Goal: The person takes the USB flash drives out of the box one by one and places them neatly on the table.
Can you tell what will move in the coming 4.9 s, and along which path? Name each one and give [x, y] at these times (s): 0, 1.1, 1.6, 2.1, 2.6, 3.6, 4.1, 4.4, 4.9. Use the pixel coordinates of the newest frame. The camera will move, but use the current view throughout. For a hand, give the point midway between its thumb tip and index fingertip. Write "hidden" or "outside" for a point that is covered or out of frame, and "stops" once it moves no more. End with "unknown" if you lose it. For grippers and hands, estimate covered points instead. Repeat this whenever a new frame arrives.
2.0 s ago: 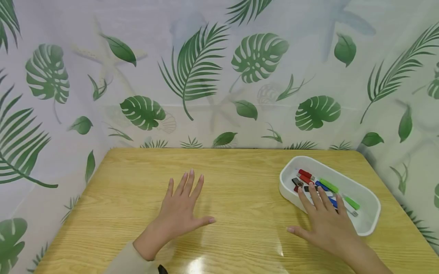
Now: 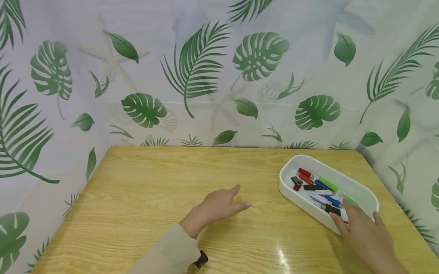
white plastic tray: [329, 193] [329, 193] [329, 193] [328, 193] [328, 193] [316, 194] [303, 192] [297, 192] [287, 192]
left hand: [249, 189] [271, 188] [275, 178] [285, 174] [285, 176] [275, 181] [264, 187] [259, 188] [250, 193]
right hand: [333, 200] [368, 224] [367, 223] [366, 224] [366, 225] [358, 219] [347, 214] [341, 212] [332, 209]

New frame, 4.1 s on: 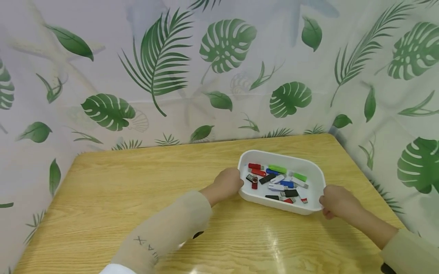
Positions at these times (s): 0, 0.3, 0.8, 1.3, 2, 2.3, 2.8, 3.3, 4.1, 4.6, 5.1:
white plastic tray: [281, 182] [276, 182] [266, 183] [253, 188] [238, 195] [235, 195] stops
green USB flash drive: [277, 168] [277, 168] [277, 168] [277, 168] [277, 168] [277, 168] [277, 168] [277, 168] [277, 168] [255, 177] [241, 182]
left hand: [244, 180] [239, 182] [230, 189] [217, 199] [200, 209] [198, 210] [196, 209] [205, 191] [236, 173] stops
right hand: [323, 197] [318, 196] [310, 194] [297, 196] [282, 201] stops

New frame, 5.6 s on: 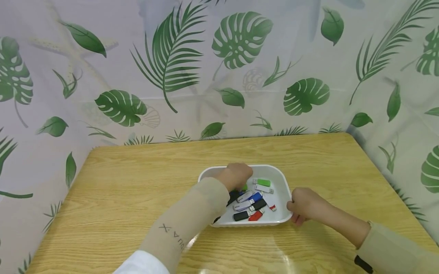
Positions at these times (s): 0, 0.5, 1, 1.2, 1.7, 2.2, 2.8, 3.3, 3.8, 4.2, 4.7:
green USB flash drive: [244, 186] [237, 188] [222, 180] [211, 169] [182, 175] [180, 183] [185, 187] [185, 182] stops
left hand: [247, 179] [246, 180] [234, 170] [221, 164] [195, 168] [194, 174] [197, 177] [197, 170] [209, 168] [225, 171] [233, 175]

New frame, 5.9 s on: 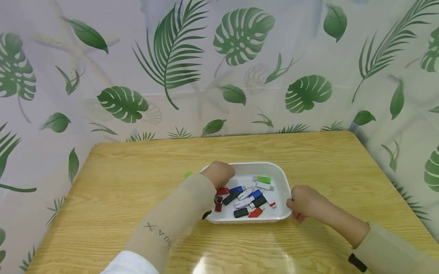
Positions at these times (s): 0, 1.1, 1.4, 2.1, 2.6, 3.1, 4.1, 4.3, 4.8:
dark red USB flash drive: hidden [217, 187] [215, 180] [187, 170] [173, 178] [171, 182] [174, 183] stops
left hand: [232, 178] [231, 183] [228, 178] [201, 164] [189, 170] [187, 174] [189, 175] [190, 170] [204, 164]

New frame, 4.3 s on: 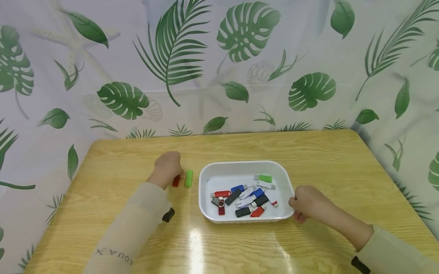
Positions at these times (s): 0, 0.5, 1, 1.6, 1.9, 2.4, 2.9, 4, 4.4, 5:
bright red rounded USB flash drive: [222, 194] [222, 194] [222, 194] [224, 193] [226, 189] [228, 183] stops
black USB flash drive: [233, 197] [233, 197] [233, 197] [233, 197] [233, 197] [233, 197] [233, 197] [234, 199] [233, 199] [221, 177]
left hand: [191, 168] [206, 162] [229, 186] [227, 183] [235, 181] [241, 184] [241, 190] [235, 192] [233, 191] [229, 172]

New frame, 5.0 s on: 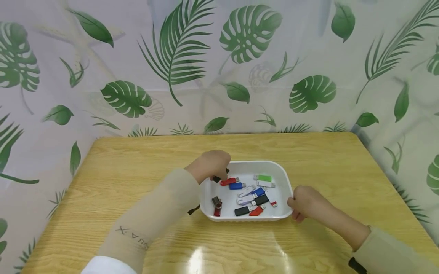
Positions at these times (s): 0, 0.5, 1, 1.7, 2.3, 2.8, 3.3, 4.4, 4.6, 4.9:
black USB flash drive: [221, 176] [194, 171] [168, 169] [163, 173] [165, 176] stops
left hand: [229, 172] [203, 167] [179, 166] [175, 170] [177, 172] [178, 169] [209, 170] [228, 192] stops

